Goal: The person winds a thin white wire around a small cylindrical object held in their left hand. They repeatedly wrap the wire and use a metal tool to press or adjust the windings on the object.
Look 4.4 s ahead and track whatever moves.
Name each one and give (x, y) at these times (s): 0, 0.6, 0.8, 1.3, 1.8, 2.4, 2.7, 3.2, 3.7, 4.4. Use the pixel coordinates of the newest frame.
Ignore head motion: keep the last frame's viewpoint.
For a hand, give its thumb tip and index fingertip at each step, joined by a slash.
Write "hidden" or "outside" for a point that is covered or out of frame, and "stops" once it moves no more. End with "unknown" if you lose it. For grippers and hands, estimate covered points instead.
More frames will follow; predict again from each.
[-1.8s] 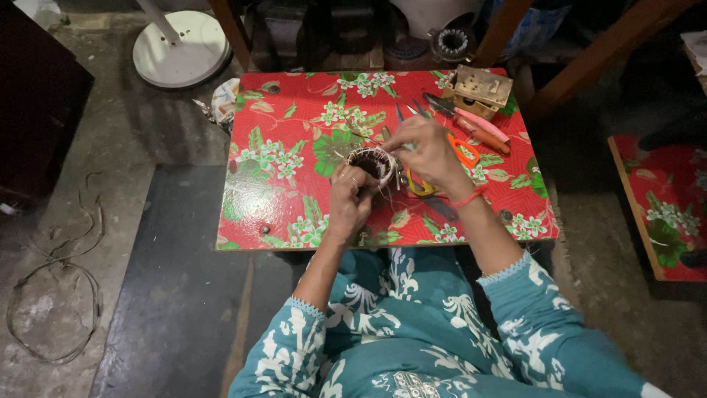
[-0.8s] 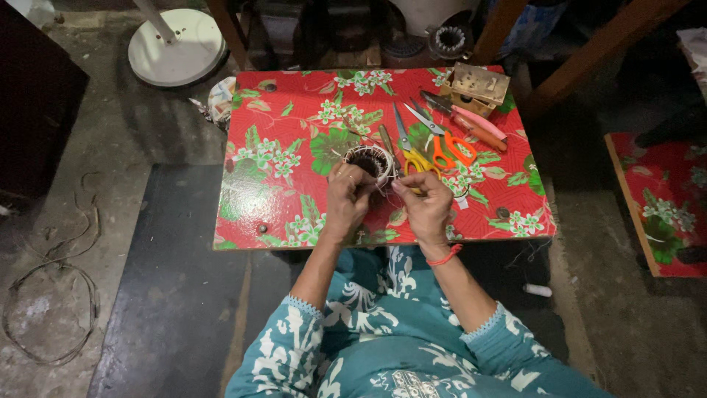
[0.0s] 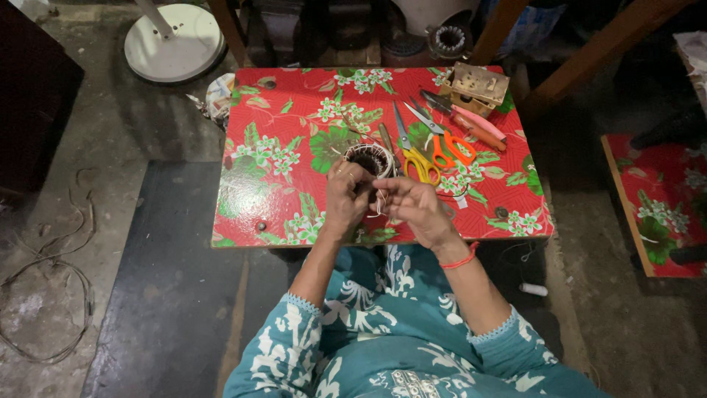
thin white binding thread: (380, 199) (398, 186) (418, 186) (421, 198) (416, 190) (396, 183) (394, 184) (392, 167) (365, 155) (390, 195)
left hand: (370, 185)/(367, 182) (372, 185)/(368, 184) (373, 186)/(370, 185) (378, 184)/(374, 184) (378, 183)/(378, 180) (379, 185)/(378, 180) (381, 184)/(381, 181) (379, 187)/(375, 183) (377, 188)/(372, 187) (382, 191)/(378, 187)
right hand: (393, 208)/(379, 185) (409, 188)/(402, 181) (447, 184)/(438, 177) (464, 194)/(450, 203) (422, 199)/(437, 185) (402, 189)/(407, 187) (400, 190)/(402, 193) (394, 163)/(387, 172) (365, 155)/(370, 167) (406, 191)/(401, 198)

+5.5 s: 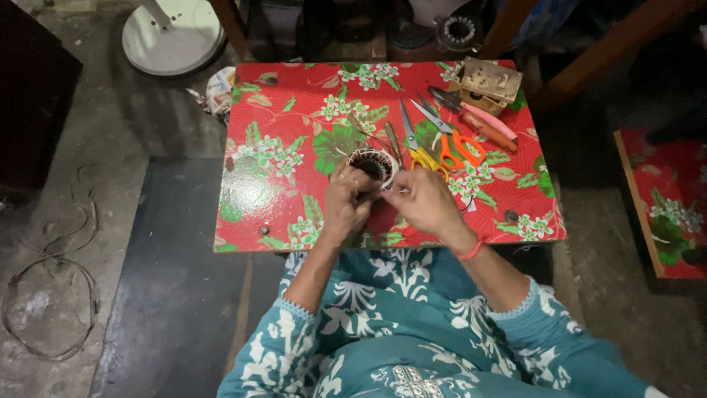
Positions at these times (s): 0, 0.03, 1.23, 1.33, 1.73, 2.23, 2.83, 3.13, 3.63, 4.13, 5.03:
thin white binding thread: (386, 190) (386, 189) (391, 178) (391, 178) (392, 184) (424, 199) (465, 182) (419, 180) (389, 183) (392, 181) (390, 189)
left hand: (378, 195)/(376, 188) (377, 196)/(376, 188) (390, 192)/(378, 188) (390, 189)/(379, 186) (380, 187)/(380, 185) (377, 186)/(380, 184) (378, 181)/(376, 183) (381, 179)/(375, 184) (380, 185)/(379, 181) (383, 182)/(380, 182) (381, 179)/(374, 183)
right hand: (384, 194)/(399, 198) (384, 196)/(399, 200) (391, 172)/(403, 167) (391, 174)/(404, 168) (396, 184)/(406, 186) (476, 221)/(464, 226) (546, 185)/(540, 185) (463, 187)/(458, 175) (389, 207)/(390, 184) (390, 200)/(387, 175) (398, 214)/(391, 192)

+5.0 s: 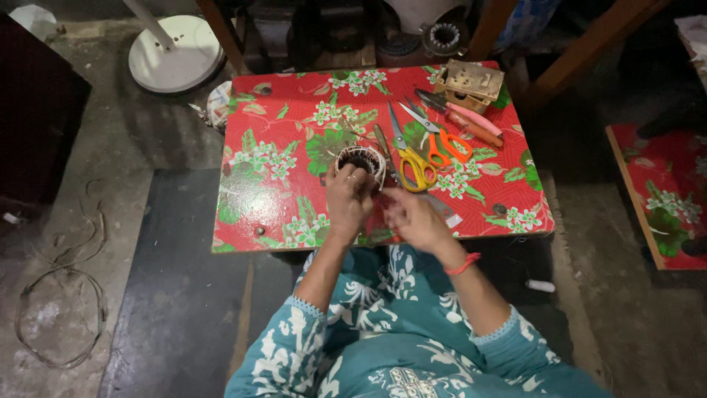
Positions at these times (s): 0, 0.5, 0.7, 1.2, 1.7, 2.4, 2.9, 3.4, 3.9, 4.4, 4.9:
thin white binding thread: (381, 189) (416, 193) (428, 185) (427, 180) (419, 165) (397, 189) (399, 186) (393, 185) (392, 187) (391, 186) (383, 188)
right hand: (390, 213)/(382, 192) (457, 173)/(453, 166) (505, 165)/(495, 154) (500, 172)/(488, 152) (457, 151)/(451, 143) (416, 195)/(414, 190) (422, 192)/(419, 186) (406, 188)/(407, 183) (405, 190)/(405, 186) (403, 189)/(404, 184) (389, 194)/(391, 187)

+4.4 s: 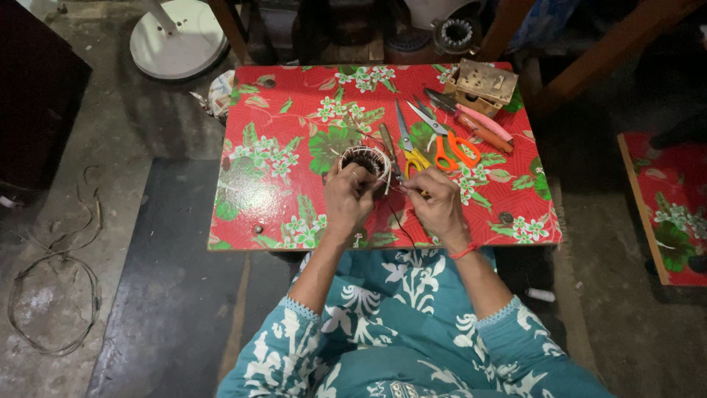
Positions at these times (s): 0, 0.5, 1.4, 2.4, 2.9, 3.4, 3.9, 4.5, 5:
thin white binding thread: (395, 185) (387, 186) (371, 174) (389, 150) (386, 165) (386, 170) (384, 182) (391, 188) (391, 179)
right hand: (407, 188)/(408, 183) (393, 193)/(395, 186) (392, 179)/(369, 170) (413, 131)/(408, 125) (403, 155)/(396, 150) (403, 160)/(397, 154) (393, 172)/(388, 170) (397, 210)/(379, 178) (392, 191)/(388, 167)

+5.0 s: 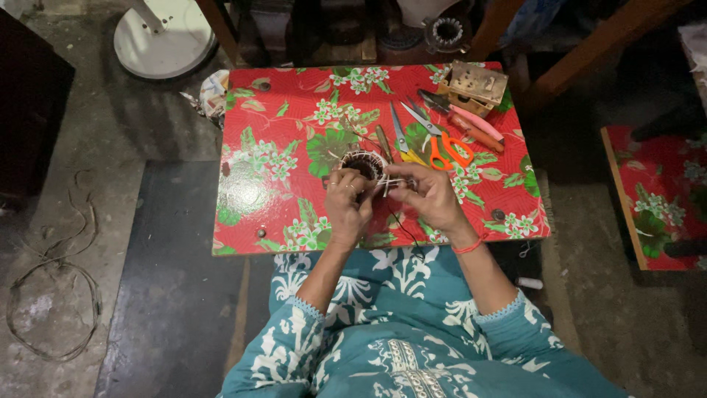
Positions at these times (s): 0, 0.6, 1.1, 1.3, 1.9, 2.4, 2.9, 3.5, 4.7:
thin white binding thread: (393, 182) (395, 181) (404, 188) (406, 194) (389, 186) (388, 177) (379, 174) (372, 174) (374, 182)
left hand: (376, 189)/(372, 185) (376, 186)/(368, 184) (376, 184)/(368, 185) (376, 184)/(369, 183) (373, 190)/(367, 187) (371, 189)/(366, 187) (385, 198)/(371, 185) (365, 193)/(367, 179) (366, 200)/(369, 182)
right hand: (395, 194)/(391, 171) (417, 182)/(401, 155) (453, 197)/(434, 179) (451, 208)/(434, 201) (385, 201)/(392, 182) (399, 174)/(397, 184) (372, 152)/(374, 170) (362, 147)/(365, 165) (360, 149)/(362, 167)

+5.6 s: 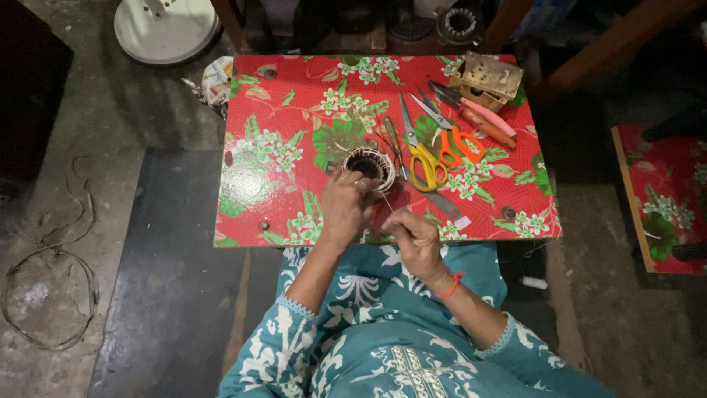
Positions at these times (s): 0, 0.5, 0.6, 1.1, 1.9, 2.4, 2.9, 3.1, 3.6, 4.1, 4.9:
thin white binding thread: (388, 203) (385, 196) (383, 196) (382, 178) (387, 207) (385, 183) (389, 181) (393, 191) (418, 195) (421, 188) (405, 199)
right hand: (389, 219)/(388, 224) (389, 207)/(394, 208) (387, 204)/(398, 213) (380, 166)/(394, 181) (388, 216)/(397, 229) (391, 175)/(406, 191) (391, 175)/(409, 189) (392, 198)/(407, 210) (482, 192)/(452, 181) (547, 173)/(480, 181) (433, 187)/(427, 187)

